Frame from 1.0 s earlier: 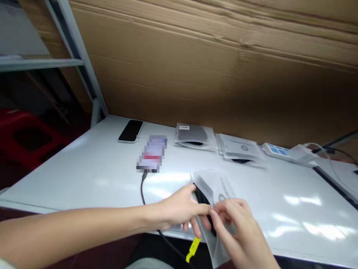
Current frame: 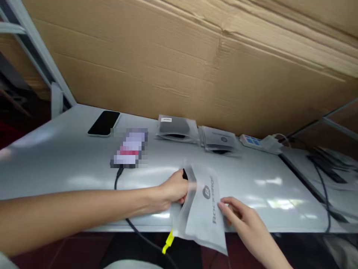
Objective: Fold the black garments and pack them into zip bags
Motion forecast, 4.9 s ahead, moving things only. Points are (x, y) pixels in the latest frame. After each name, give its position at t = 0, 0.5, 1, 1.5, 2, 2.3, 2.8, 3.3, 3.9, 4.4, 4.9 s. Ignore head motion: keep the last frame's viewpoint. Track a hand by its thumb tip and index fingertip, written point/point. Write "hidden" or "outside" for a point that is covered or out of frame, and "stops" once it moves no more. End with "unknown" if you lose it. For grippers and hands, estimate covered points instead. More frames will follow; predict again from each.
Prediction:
frosted zip bag with logo: (204, 209) (203, 206) (213, 203) (245, 197) (243, 183) stops
black balaclava garment: (196, 202) (193, 201) (185, 196) (171, 180) stops
left hand: (206, 186)/(202, 183) (199, 194)/(197, 193) (188, 193)/(173, 189) (175, 173)/(153, 171) (171, 188)/(175, 164) (169, 188)/(175, 163) (167, 170)/(172, 160) (165, 167)/(170, 160) (164, 169)/(169, 161) (164, 166)/(169, 158) (161, 157)/(163, 145)
right hand: (219, 201)/(216, 209) (213, 192)/(217, 203) (225, 191)/(227, 199) (258, 190)/(259, 195) (196, 179)/(192, 173) (177, 172)/(173, 163) (176, 152)/(171, 148) (177, 153)/(173, 151) (176, 154)/(173, 152) (177, 153)/(173, 151) (171, 156)/(170, 155)

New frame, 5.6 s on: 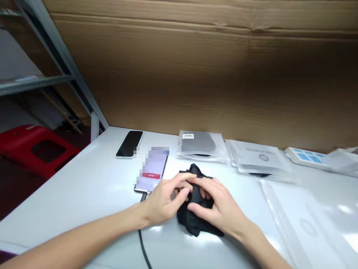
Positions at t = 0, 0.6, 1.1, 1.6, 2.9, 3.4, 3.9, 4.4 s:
black balaclava garment: (196, 200) (223, 205) (214, 200) (234, 207) (222, 206) (226, 198) (227, 201) (221, 219)
left hand: (187, 189)/(196, 176) (189, 204)/(189, 195) (185, 202)/(185, 195) (183, 201)/(183, 194) (185, 187)/(181, 189) (190, 166)/(185, 166) (184, 216)/(189, 196) (185, 194)/(179, 190)
right hand: (189, 203)/(187, 183) (257, 196)/(250, 200) (236, 226)/(234, 213) (322, 240)/(323, 241) (290, 207)/(282, 204) (289, 199)/(278, 193) outside (290, 203)/(284, 191)

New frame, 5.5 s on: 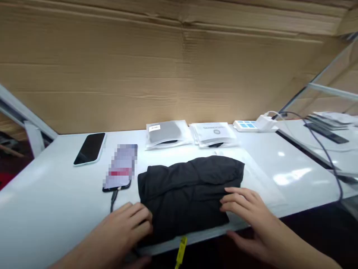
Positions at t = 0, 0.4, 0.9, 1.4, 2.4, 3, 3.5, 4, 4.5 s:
black balaclava garment: (189, 196) (189, 181) (195, 177) (193, 178) (174, 177) (173, 185) (188, 180) (181, 189) (185, 190)
right hand: (231, 222)/(223, 210) (220, 186)/(217, 186) (246, 169)/(246, 162) (238, 165)/(241, 150) (209, 201)/(202, 183) (200, 181)/(202, 165) (204, 175)/(203, 154) (197, 183)/(196, 174) (189, 181)/(193, 183)

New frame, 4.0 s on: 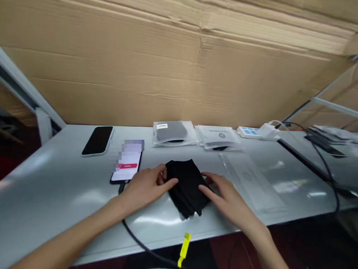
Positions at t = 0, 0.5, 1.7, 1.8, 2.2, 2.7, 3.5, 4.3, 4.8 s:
frosted zip bag with logo: (251, 179) (251, 179) (251, 179) (251, 179) (244, 182) (205, 187) (194, 178) (189, 173) (181, 165)
black balaclava garment: (187, 187) (191, 188) (178, 187) (177, 191) (173, 210) (168, 197) (161, 207) (160, 220) (163, 216)
left hand: (176, 178)/(165, 181) (183, 185)/(174, 178) (178, 176)/(181, 174) (177, 177)/(180, 175) (177, 182)/(180, 182) (173, 176)/(173, 177) (172, 181)/(170, 179) (176, 182)/(180, 196) (171, 174)/(178, 175)
right hand: (203, 182)/(202, 173) (197, 179)/(200, 181) (218, 171)/(219, 160) (228, 170)/(230, 161) (227, 175)/(223, 165) (196, 182)/(189, 170) (190, 193)/(186, 196) (191, 198)/(183, 197) (187, 202)/(179, 204)

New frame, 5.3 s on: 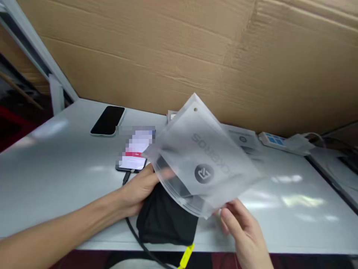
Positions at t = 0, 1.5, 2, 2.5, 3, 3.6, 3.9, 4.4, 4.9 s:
frosted zip bag with logo: (201, 158) (186, 180) (197, 183) (209, 200) (202, 194) (241, 132) stops
black balaclava garment: (171, 208) (184, 178) (191, 178) (204, 200) (202, 198) (243, 135) (243, 135) hidden hidden
frosted zip bag with white label: (173, 117) (173, 117) (173, 117) (173, 117) (173, 117) (173, 117) (173, 117) (183, 136) (177, 203)
black balaclava garment: (187, 125) (187, 125) (187, 125) (187, 125) (187, 125) (187, 125) (187, 125) (186, 137) (190, 185)
left hand: (181, 168)/(181, 159) (188, 175)/(188, 183) (184, 170)/(190, 182) (188, 205)/(202, 181) (196, 220)/(198, 214) (189, 217)/(199, 220) (189, 218)/(194, 220) (183, 193)/(186, 192) (182, 182)/(172, 183)

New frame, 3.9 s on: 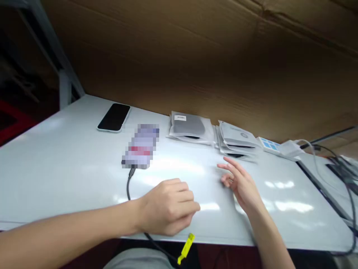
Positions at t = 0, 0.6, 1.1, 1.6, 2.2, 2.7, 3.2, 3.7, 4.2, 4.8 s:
frosted zip bag with white label: (191, 126) (190, 135) (191, 189) (193, 194) (233, 200) (291, 208) stops
black balaclava garment: (189, 126) (188, 138) (190, 182) (192, 185) (189, 191) (193, 187) (199, 180) (206, 185) (221, 183) (214, 187)
left hand: (191, 211)/(195, 214) (186, 188)/(188, 188) (184, 179)/(174, 180) (186, 182)/(171, 183) (180, 184)/(170, 184) (181, 175)/(167, 184) (187, 178)/(175, 186) (181, 188)/(173, 193) (173, 185)/(177, 185) (180, 201)/(188, 204)
right hand: (226, 164)/(222, 159) (196, 145)/(197, 150) (202, 185)/(202, 189) (210, 187)/(206, 182) (252, 196)/(248, 188) unknown

